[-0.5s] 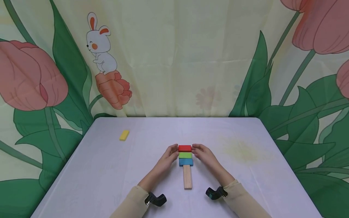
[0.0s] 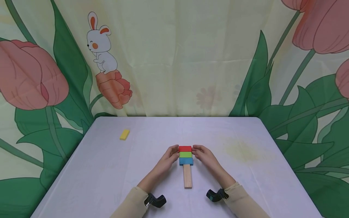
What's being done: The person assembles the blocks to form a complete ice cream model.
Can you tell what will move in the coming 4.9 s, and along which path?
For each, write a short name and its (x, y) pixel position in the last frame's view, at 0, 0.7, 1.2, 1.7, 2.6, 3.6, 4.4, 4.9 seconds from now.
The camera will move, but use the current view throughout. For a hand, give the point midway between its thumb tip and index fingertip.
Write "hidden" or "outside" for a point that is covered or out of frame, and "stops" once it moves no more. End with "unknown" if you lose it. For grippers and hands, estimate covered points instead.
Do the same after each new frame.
yellow block: (125, 134) (125, 134) (125, 134) (125, 134) (125, 134) (126, 134) (138, 133) (147, 133)
left hand: (181, 150) (178, 152) (167, 152) (153, 147) (122, 135) (124, 136) (136, 136) (145, 136)
right hand: (196, 149) (192, 150) (185, 171) stops

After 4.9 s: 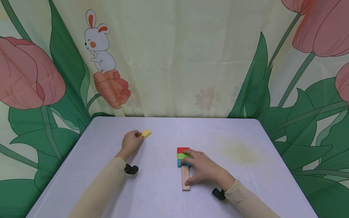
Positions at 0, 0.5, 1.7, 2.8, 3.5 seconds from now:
yellow block: (146, 134) (154, 134) (173, 138) (183, 143) (183, 144)
left hand: (143, 136) (152, 137) (171, 140) (181, 145) (176, 141)

